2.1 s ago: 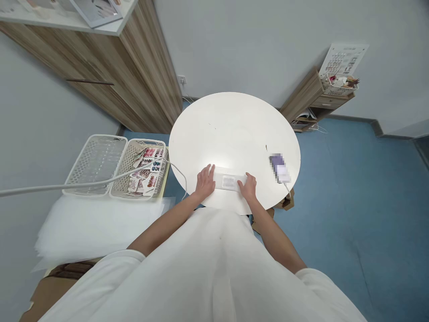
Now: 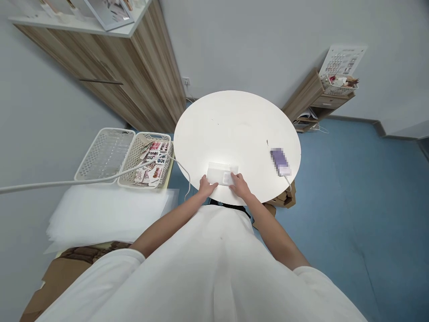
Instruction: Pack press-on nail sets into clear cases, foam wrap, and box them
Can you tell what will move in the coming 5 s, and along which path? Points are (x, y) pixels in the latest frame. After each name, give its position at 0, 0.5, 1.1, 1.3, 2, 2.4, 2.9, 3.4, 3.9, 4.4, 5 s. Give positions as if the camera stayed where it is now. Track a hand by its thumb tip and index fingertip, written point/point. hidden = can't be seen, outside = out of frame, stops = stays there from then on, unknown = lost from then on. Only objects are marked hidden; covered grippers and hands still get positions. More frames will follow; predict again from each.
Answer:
white foam wrap around a clear nail case: (222, 174) (221, 176) (227, 175) (226, 176) (226, 175) (226, 175) (227, 180) (226, 175) (227, 176) (225, 175) (189, 153)
left hand: (217, 183)/(207, 175) (213, 177)/(203, 174) (225, 179)/(221, 184) (229, 183)/(228, 186) (226, 187)/(229, 179) (228, 188)/(228, 176) (227, 185)/(225, 183) (223, 180)/(223, 175) (222, 180)/(222, 174) (220, 180)/(217, 179) (187, 162)/(186, 156)
right hand: (231, 187)/(231, 174) (230, 187)/(230, 175) (228, 186)/(228, 176) (228, 187)/(227, 181) (231, 186)/(231, 175) (230, 188)/(226, 176) (230, 185)/(232, 185) (230, 183)/(229, 179) (231, 187)/(230, 178) (230, 184)/(229, 178) (194, 164)/(195, 156)

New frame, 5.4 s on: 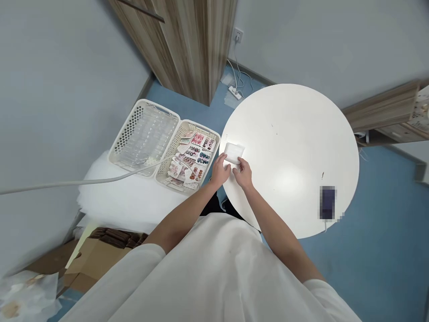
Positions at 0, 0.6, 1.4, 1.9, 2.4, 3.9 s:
brown cardboard mailer box: (101, 261) (101, 261) (101, 261) (101, 261) (130, 271) (122, 277)
left hand: (229, 165)/(228, 155) (230, 173)/(228, 162) (196, 238)/(192, 230) (152, 280)/(143, 275) (154, 278)/(148, 270) (136, 295)/(142, 283)
right hand: (235, 169)/(238, 157) (238, 176)/(242, 162) (220, 228)/(214, 221) (163, 259)/(155, 253) (161, 258)/(157, 246) (166, 272)/(160, 262)

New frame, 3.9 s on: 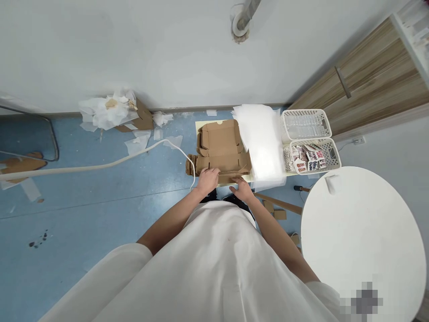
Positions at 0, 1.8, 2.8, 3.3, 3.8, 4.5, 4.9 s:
brown cardboard mailer box: (223, 159) (328, 232) (336, 245) (331, 242) (332, 241) (331, 243) (325, 241)
left hand: (217, 175)/(221, 175) (301, 212)/(299, 211) (312, 242)/(319, 237) (309, 236)/(314, 240) (315, 234)/(331, 234) (309, 236)/(332, 237) (302, 231)/(327, 228)
right hand: (231, 187)/(230, 179) (346, 270)/(334, 260) (339, 278)/(343, 280) (357, 260)/(355, 260) (350, 257)/(345, 254) (344, 261)/(355, 265) (307, 253)/(333, 250)

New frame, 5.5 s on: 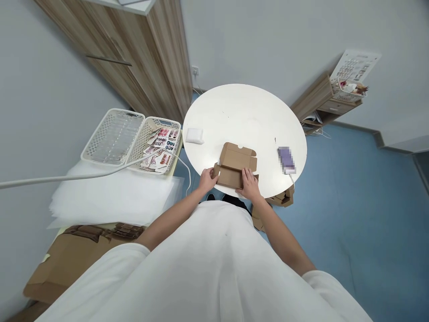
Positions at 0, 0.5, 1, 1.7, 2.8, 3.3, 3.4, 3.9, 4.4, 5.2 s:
brown cardboard mailer box: (233, 172) (232, 174) (231, 175) (232, 172) (236, 170) (239, 172) (239, 171) (241, 169) (244, 158) (246, 156)
left hand: (218, 177)/(214, 169) (219, 179)/(217, 175) (215, 179)/(216, 175) (224, 191)/(224, 165) (229, 185)/(227, 162) (232, 187)/(229, 163) (232, 187)/(229, 162) (235, 188)/(231, 160) (243, 176)/(236, 150) (244, 174)/(230, 152)
right hand: (237, 191)/(242, 169) (233, 194)/(240, 170) (231, 196)/(237, 171) (236, 191)/(240, 170) (253, 174)/(252, 172) (253, 178)/(252, 178) (250, 178)/(252, 176) (255, 183)/(255, 169) (257, 167)/(262, 156) (258, 166)/(267, 156)

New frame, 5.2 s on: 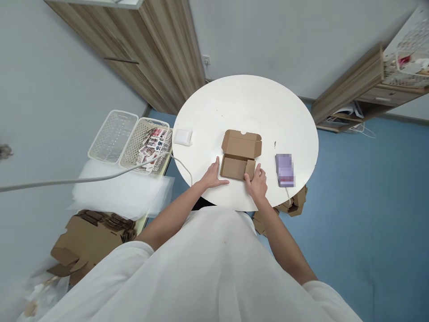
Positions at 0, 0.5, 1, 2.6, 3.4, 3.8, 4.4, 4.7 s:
white foam wrap around a clear nail case: (182, 137) (182, 137) (184, 137) (237, 167) (236, 169) (236, 169) hidden hidden
brown cardboard mailer box: (238, 161) (239, 160) (239, 160) (239, 160) (239, 162) (239, 163) (238, 172) (236, 175)
left hand: (228, 182)/(217, 156) (182, 148)/(174, 142) (182, 143)/(182, 136) (235, 178)/(233, 170) (219, 136)/(224, 145) (219, 140)/(227, 146) (221, 163)/(226, 163) (224, 176)/(219, 166)
right hand: (247, 174)/(259, 164) (202, 157)/(206, 150) unknown

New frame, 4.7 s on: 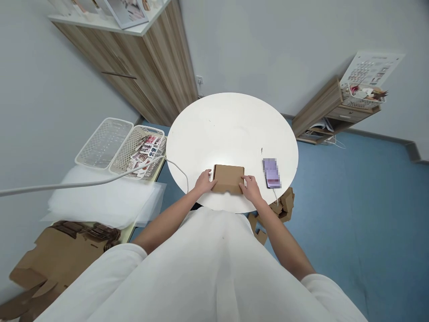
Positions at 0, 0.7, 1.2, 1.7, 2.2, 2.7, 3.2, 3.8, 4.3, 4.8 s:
brown cardboard mailer box: (228, 179) (226, 178) (220, 177) (221, 174) (219, 173) (218, 177) (218, 178) (219, 178) (221, 184) (221, 184)
left hand: (216, 180)/(211, 170) (215, 189)/(213, 174) (208, 184)/(209, 171) (210, 168)/(207, 169) (209, 170)/(209, 163) (203, 174)/(209, 167) (205, 170)/(207, 169) (204, 182)/(208, 171) (209, 190)/(206, 176) (212, 187)/(212, 175)
right hand: (241, 183)/(241, 177) (234, 197)/(240, 181) (231, 191)/(233, 180) (234, 171)/(234, 173) (233, 173)/(231, 174) (232, 182)/(233, 175) (235, 178)/(233, 178) (231, 189)/(233, 179) (232, 197)/(241, 189) (229, 195)/(236, 184)

